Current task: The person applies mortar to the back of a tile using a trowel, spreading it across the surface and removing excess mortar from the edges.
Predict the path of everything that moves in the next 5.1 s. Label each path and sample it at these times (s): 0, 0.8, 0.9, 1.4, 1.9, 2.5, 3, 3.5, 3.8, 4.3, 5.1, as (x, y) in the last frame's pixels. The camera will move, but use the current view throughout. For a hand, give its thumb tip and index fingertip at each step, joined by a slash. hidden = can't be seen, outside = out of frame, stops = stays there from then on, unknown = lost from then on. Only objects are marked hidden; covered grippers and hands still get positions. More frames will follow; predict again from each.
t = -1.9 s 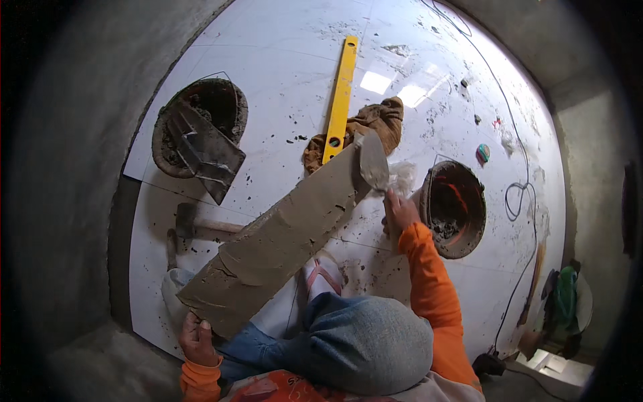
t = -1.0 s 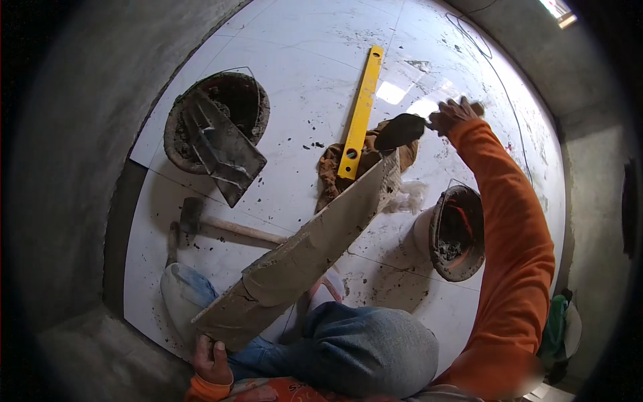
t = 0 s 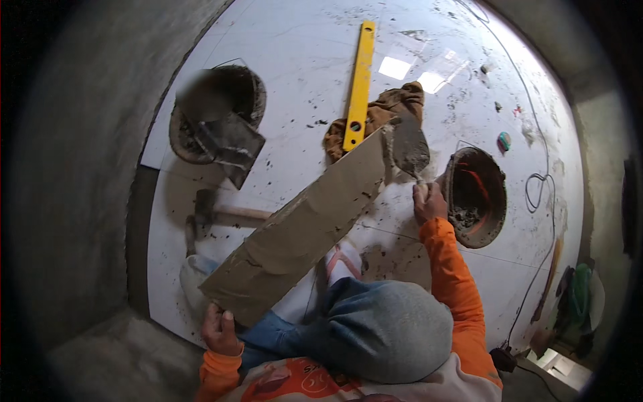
long mortar-coated tile: (304, 229) (304, 234) (308, 234) (304, 214) (303, 209) (162, 200) (142, 188) (153, 193) (149, 193) (176, 182) (176, 184)
rounded trowel with wooden handle: (413, 156) (387, 165) (423, 155) (397, 161) (401, 154) (275, 41) (208, 71) (223, 99) (277, 72) (422, 138) (229, 69)
rectangular metal notched trowel: (229, 144) (229, 144) (229, 144) (229, 144) (229, 144) (229, 144) (229, 144) (195, 174) (236, 188) (388, 180) (354, 175)
left hand: (226, 314)/(226, 299) (229, 318)/(225, 308) (229, 320)/(225, 309) (218, 305)/(217, 289) (216, 314)/(199, 291) (129, 330)/(125, 308) (118, 291)/(119, 279) (136, 283)/(138, 273) (129, 286)/(128, 274) (164, 285)/(161, 282) (162, 290)/(159, 286)
right hand: (416, 186)/(426, 187) (428, 208)/(430, 190) (445, 195)/(451, 183) (385, 187)/(384, 187) (375, 191)/(378, 179) (258, 93)/(259, 98) (197, 110)/(203, 111) (225, 148)/(230, 141) (298, 152)/(300, 138) (407, 183)/(422, 176) (235, 86)/(246, 84)

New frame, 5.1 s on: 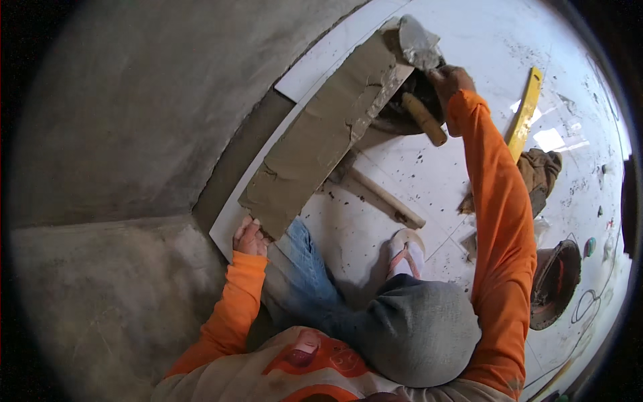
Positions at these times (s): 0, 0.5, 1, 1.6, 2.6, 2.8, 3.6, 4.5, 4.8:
long mortar-coated tile: (323, 129) (328, 128) (335, 124) (329, 132) (311, 130) (317, 130) (322, 141) (312, 139) (312, 135)
rounded trowel with wooden handle: (420, 48) (424, 53) (424, 53) (423, 54) (382, 82) (411, 76) (447, 94) (419, 56) (455, 63)
rectangular metal notched trowel: (517, 224) (532, 205) stops
left hand: (254, 222)/(252, 216) (254, 221)/(254, 214) (258, 220)/(258, 213) (260, 221)/(257, 217) (219, 227)/(227, 219) (223, 236)/(231, 228) (217, 256)/(223, 244) (213, 246)/(221, 240) (213, 247)/(224, 236)
right hand: (431, 71)/(438, 75) (348, 154)/(349, 145) (361, 161)/(358, 162) (423, 53)/(422, 44) (438, 104)/(437, 85) (455, 92)/(458, 85) (491, 114)/(489, 104) (454, 67)/(462, 72) (498, 90)/(505, 96)

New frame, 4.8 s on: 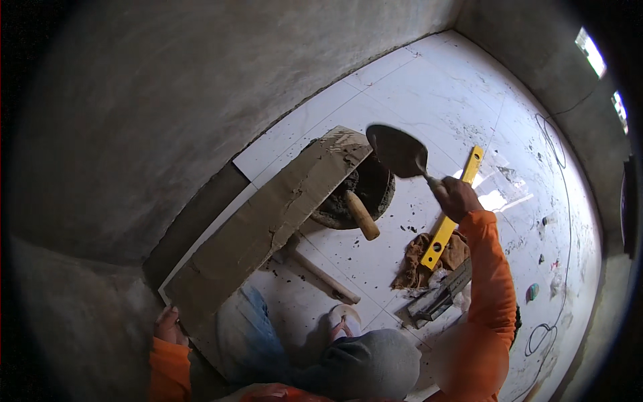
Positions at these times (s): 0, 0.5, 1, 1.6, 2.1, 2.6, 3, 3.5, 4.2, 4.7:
long mortar-coated tile: (266, 219) (270, 221) (277, 221) (274, 233) (275, 227) (284, 224) (279, 230) (280, 224) (290, 218) (286, 226)
rounded trowel with wooden handle: (402, 156) (387, 163) (368, 111) (344, 177) (359, 159) (374, 141) (359, 160) (364, 145) (382, 151) (367, 129)
left hand: (173, 308)/(182, 298) (182, 321)/(184, 310) (189, 300)/(189, 298) (195, 299)/(197, 302) (192, 299)/(193, 306) (197, 297)/(199, 293) (195, 300)/(197, 299) (194, 298)/(197, 299) (197, 296)/(198, 290) (198, 292)/(200, 289)
right hand: (435, 187)/(442, 190) (411, 203)/(411, 193) (378, 151)/(383, 152) (359, 206)/(360, 205) (377, 175)/(379, 184) (388, 154)/(392, 165) (375, 176)/(376, 172) (379, 156)/(384, 167) (397, 167)/(399, 181) (381, 136)/(390, 142)

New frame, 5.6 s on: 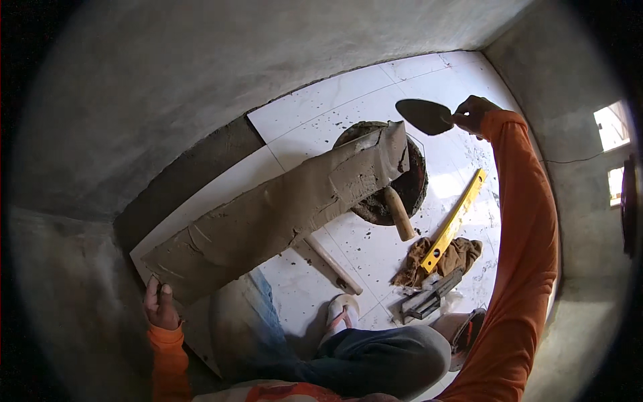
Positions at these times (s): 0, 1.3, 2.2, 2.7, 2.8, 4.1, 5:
long mortar-coated tile: (283, 211) (296, 207) (298, 219) (287, 227) (283, 227) (296, 226) (298, 229)
rounded trowel with wooden handle: (430, 118) (445, 174) (411, 193) (387, 229) (352, 251) (402, 218) (385, 270)
left hand: (165, 288)/(165, 268) (172, 297)/(176, 281) (182, 316)/(188, 298) (183, 311)/(186, 300) (181, 311)/(183, 302) (182, 321)/(188, 303) (191, 316)/(194, 299)
right hand: (452, 118)/(464, 123) (454, 207)/(449, 210) (435, 223)/(433, 220) (427, 276)/(430, 260) (406, 293)/(408, 274) (421, 256)/(421, 256) (410, 314)/(410, 303)

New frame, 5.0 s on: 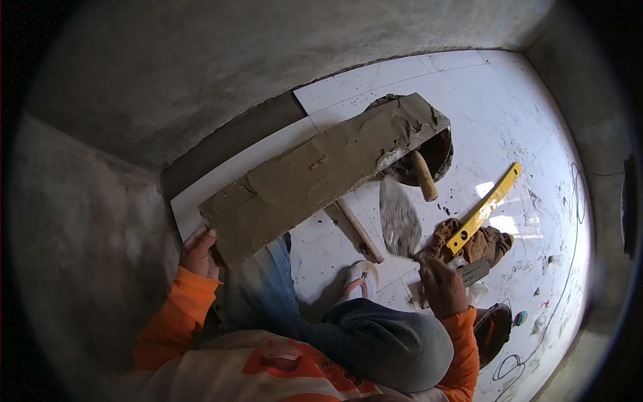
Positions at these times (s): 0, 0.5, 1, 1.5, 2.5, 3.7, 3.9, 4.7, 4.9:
long mortar-coated tile: (321, 171) (316, 174) (314, 152) (325, 145) (324, 151) (310, 175) (311, 179) (302, 181) (327, 174)
rounded trowel with wooden handle: (401, 223) (370, 244) (533, 297) (470, 345) (483, 344) (396, 204) (362, 178) (337, 260) (416, 233)
left hand: (210, 233)/(217, 221) (214, 234)/(220, 223) (219, 238)/(216, 225) (211, 224)/(208, 205) (214, 222)/(216, 215) (229, 227)/(233, 229) (236, 234)/(237, 232) (227, 233)/(234, 234) (241, 227)/(246, 228)
right hand: (423, 274)/(424, 264) (396, 281)/(397, 270) (510, 342)/(520, 337) (476, 348)/(479, 350) (479, 368)/(475, 370) (404, 258)/(401, 249) (404, 216)/(388, 222) (378, 293)/(374, 283) (425, 282)/(429, 274)

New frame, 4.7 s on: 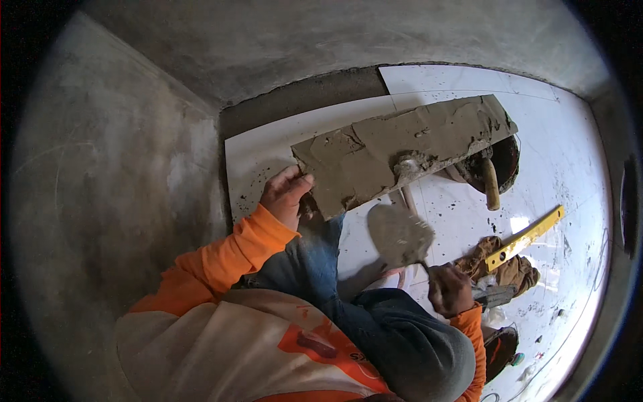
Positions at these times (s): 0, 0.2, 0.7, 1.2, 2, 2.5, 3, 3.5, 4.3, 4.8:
long mortar-coated tile: (404, 148) (422, 150) (415, 132) (417, 135) (407, 137) (420, 142) (422, 141) (425, 142) stops
rounded trowel with wooden handle: (404, 239) (482, 236) (476, 373) (478, 364) (406, 207) (434, 242) (426, 193) (423, 198) (480, 172) (449, 184)
left hand: (308, 177)/(314, 180) (321, 176)/(324, 179) (289, 167)/(294, 155) (294, 167)/(304, 163) (317, 169)/(322, 164) (336, 167)/(338, 170) (336, 171)/(336, 175) (333, 174)/(336, 177) (340, 185)/(332, 194) (338, 189)/(332, 194)
right hand: (432, 284)/(432, 273) (476, 286)/(481, 280) (483, 384)/(484, 387) (474, 385)/(469, 388) (415, 240)/(426, 231) (431, 281)/(444, 271) (441, 246)/(442, 242) (452, 258)/(453, 250) (501, 217)/(499, 222) (483, 227)/(487, 231)

